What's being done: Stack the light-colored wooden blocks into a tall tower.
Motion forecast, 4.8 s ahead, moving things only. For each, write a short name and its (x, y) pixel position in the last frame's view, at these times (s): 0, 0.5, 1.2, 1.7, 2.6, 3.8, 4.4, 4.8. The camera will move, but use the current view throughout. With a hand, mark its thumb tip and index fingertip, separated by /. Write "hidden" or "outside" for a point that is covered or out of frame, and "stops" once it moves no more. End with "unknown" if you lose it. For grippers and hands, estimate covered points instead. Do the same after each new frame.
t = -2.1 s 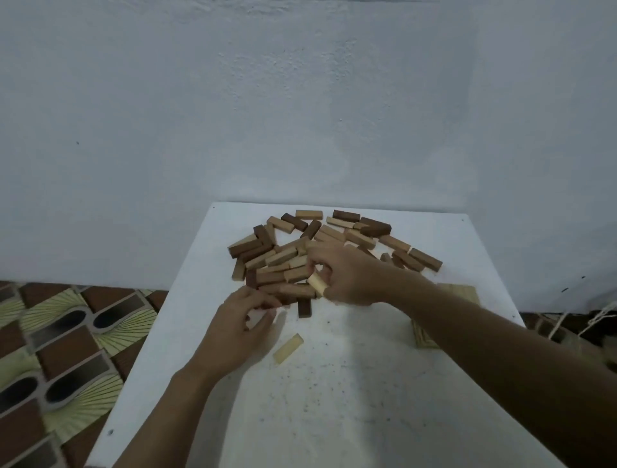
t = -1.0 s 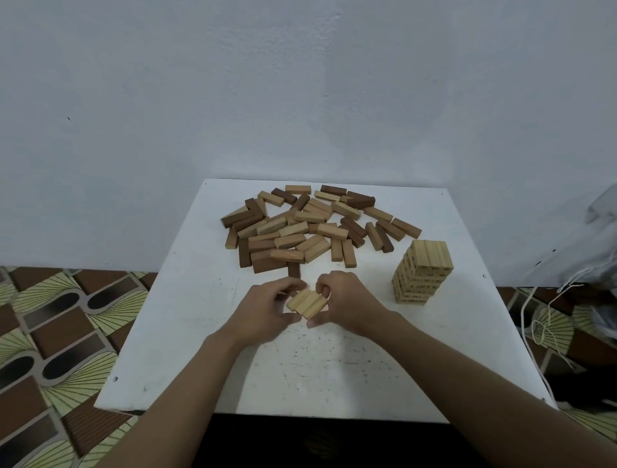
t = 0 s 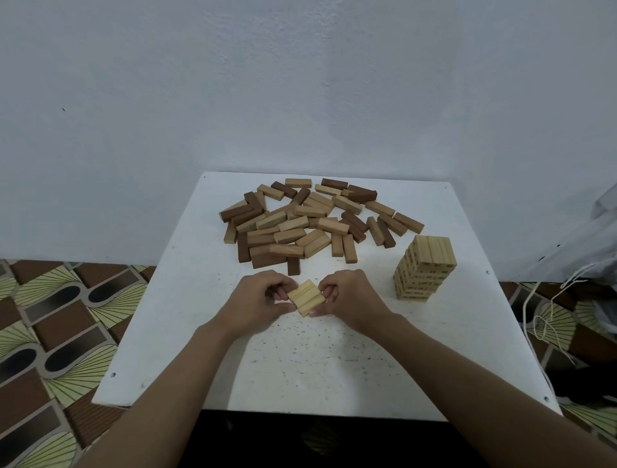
left hand: (295, 309)/(297, 288) (292, 310)/(298, 278) (293, 308)/(282, 279) (291, 302)/(283, 284) (286, 303)/(280, 286) (298, 307)/(289, 267) stops
right hand: (309, 315)/(321, 296) (297, 309)/(317, 301) (307, 311)/(314, 270) (309, 305)/(322, 275) (307, 306)/(322, 282) (307, 306)/(315, 267) (306, 305)/(313, 271) (306, 304)/(312, 271)

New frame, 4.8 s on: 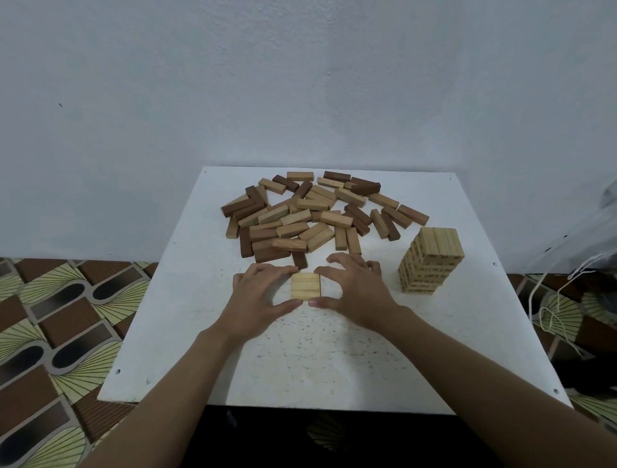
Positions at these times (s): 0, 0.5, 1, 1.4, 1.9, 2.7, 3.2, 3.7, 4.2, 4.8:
set of three light wooden blocks: (306, 286) (305, 286) (305, 287) (305, 271) (341, 206) (449, 224) (446, 233) (444, 237) stops
left hand: (301, 297)/(295, 265) (300, 301)/(299, 272) (301, 301)/(298, 272) (299, 287)/(300, 264) (330, 224)/(335, 199) (449, 241)/(440, 213) (444, 248)/(434, 222) (443, 251)/(433, 224) (445, 263)/(435, 224) (441, 258)/(434, 227)
right hand: (310, 298)/(316, 266) (309, 299)/(316, 267) (311, 301)/(313, 272) (312, 288)/(313, 266) (348, 220)/(354, 212) (461, 240)/(452, 212) (457, 248)/(450, 217) (456, 252)/(448, 220) (457, 259)/(451, 216) (461, 257)/(449, 225)

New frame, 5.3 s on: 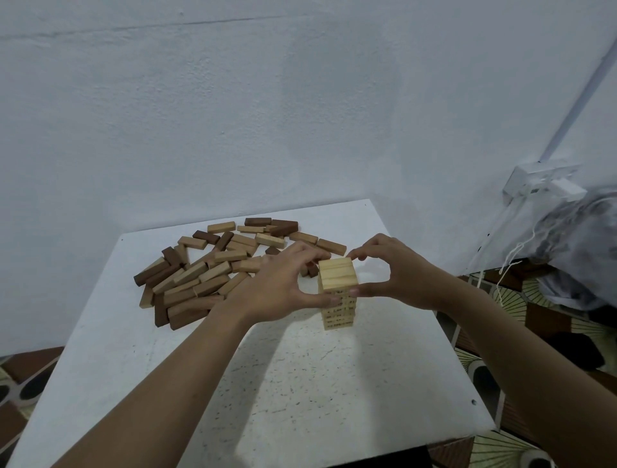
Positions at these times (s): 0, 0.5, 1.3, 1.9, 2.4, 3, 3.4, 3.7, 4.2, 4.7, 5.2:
dark brown wooden block: (218, 319) (218, 319) (218, 319) (218, 319) (218, 319) (218, 319) (204, 310) (198, 312) (185, 309) (154, 308) (154, 308)
left hand: (341, 299)/(334, 259) (343, 295)/(337, 263) (346, 294)/(336, 265) (327, 283)/(328, 256) (219, 260)/(228, 259) (189, 321)/(200, 306) (181, 290)/(189, 268) (174, 300)/(177, 291) (174, 314)/(190, 296) (187, 299)/(194, 281) (193, 287)/(202, 275)
right hand: (351, 290)/(344, 259) (350, 290)/(343, 259) (351, 290)/(344, 258) (355, 290)/(349, 245) (301, 249)/(294, 248) (205, 301)/(204, 278) (206, 296)/(207, 277) (193, 295)/(202, 278) (219, 302)/(226, 285) (213, 290)/(214, 280) (209, 287)/(218, 287)

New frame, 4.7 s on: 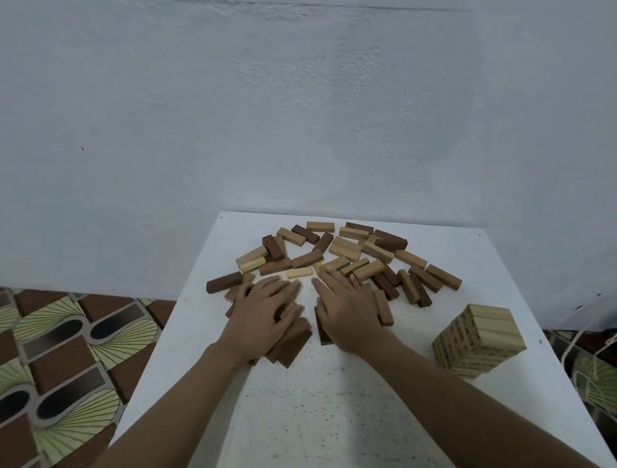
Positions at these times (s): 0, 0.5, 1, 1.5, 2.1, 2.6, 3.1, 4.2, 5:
light wooden block: (300, 272) (300, 272) (300, 281) (301, 289) (299, 374) (292, 348) (292, 348) (310, 370) (319, 376)
light wooden block: (319, 269) (319, 269) (323, 279) (324, 306) (332, 368) (325, 344) (319, 348) (336, 355) (333, 371)
light wooden block: (253, 264) (253, 264) (253, 264) (253, 264) (253, 264) (253, 264) (260, 261) (295, 353) (308, 357)
left hand: (297, 302)/(299, 281) (302, 290)/(305, 276) (296, 280)/(298, 277) (303, 289)/(302, 277) (296, 377)/(303, 367) (253, 285)/(260, 278) (251, 267)/(253, 264) (308, 379)/(313, 367) (306, 375)/(306, 350)
right hand: (321, 297)/(317, 284) (315, 291)/(318, 292) (320, 291)/(322, 292) (329, 303)/(324, 309) (336, 368)/(336, 370) (328, 346)/(317, 321) (325, 324)/(315, 320) (340, 356)/(335, 344) (342, 376)/(335, 360)

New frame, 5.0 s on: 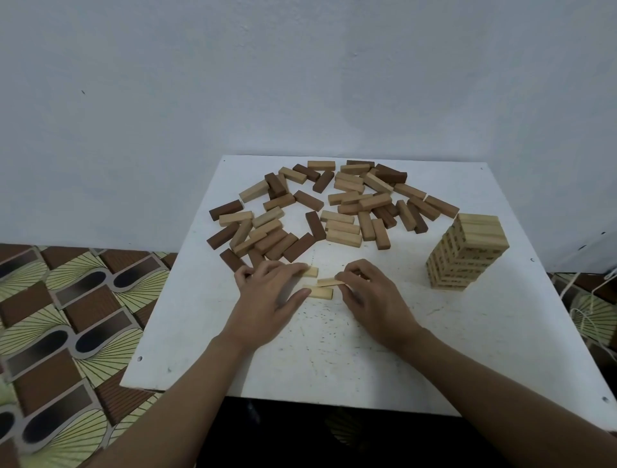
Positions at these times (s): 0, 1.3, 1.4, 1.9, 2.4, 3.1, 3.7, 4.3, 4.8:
light wooden block: (331, 283) (319, 282) stops
left hand: (307, 286)/(307, 267) (312, 296)/(308, 264) (313, 296)/(307, 261) (316, 296)/(312, 264) (317, 299)/(306, 250) (319, 296)/(312, 260) (321, 296)/(312, 263) (322, 301)/(314, 258) (299, 298)/(301, 280)
right hand: (340, 291)/(334, 277) (329, 296)/(329, 278) (330, 295)/(330, 278) (329, 296)/(330, 279) (327, 297)/(330, 276) (329, 300)/(331, 280) (329, 298)/(332, 283) (323, 300)/(331, 261) (343, 287)/(339, 270)

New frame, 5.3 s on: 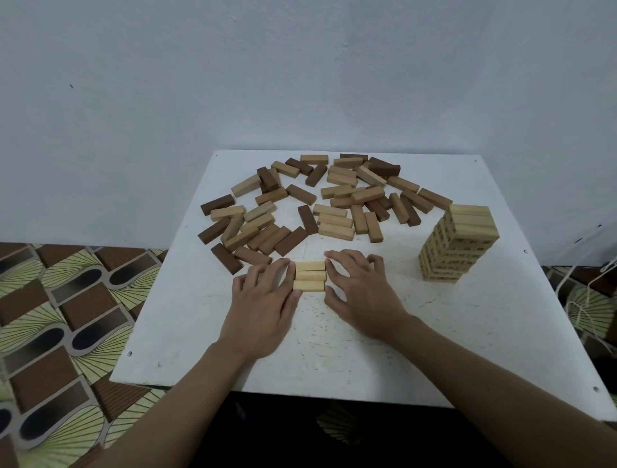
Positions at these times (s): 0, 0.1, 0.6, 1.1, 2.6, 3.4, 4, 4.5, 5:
light wooden block: (309, 286) (309, 285) (311, 283) (311, 283) (311, 282) (311, 282) (316, 280) (320, 275) (327, 278)
left hand: (295, 289)/(290, 269) (295, 288)/(290, 269) (297, 287)/(290, 270) (296, 286)/(290, 271) (300, 287)/(289, 263) (309, 289)/(305, 251) (316, 282)/(305, 264) (323, 282)/(304, 265) (326, 289)/(306, 272)
right hand: (327, 291)/(331, 271) (327, 291)/(330, 271) (329, 288)/(333, 271) (324, 289)/(331, 272) (319, 291)/(328, 265) (310, 290)/(310, 246) (316, 285)/(316, 244) (319, 288)/(322, 250) (316, 293)/(323, 250)

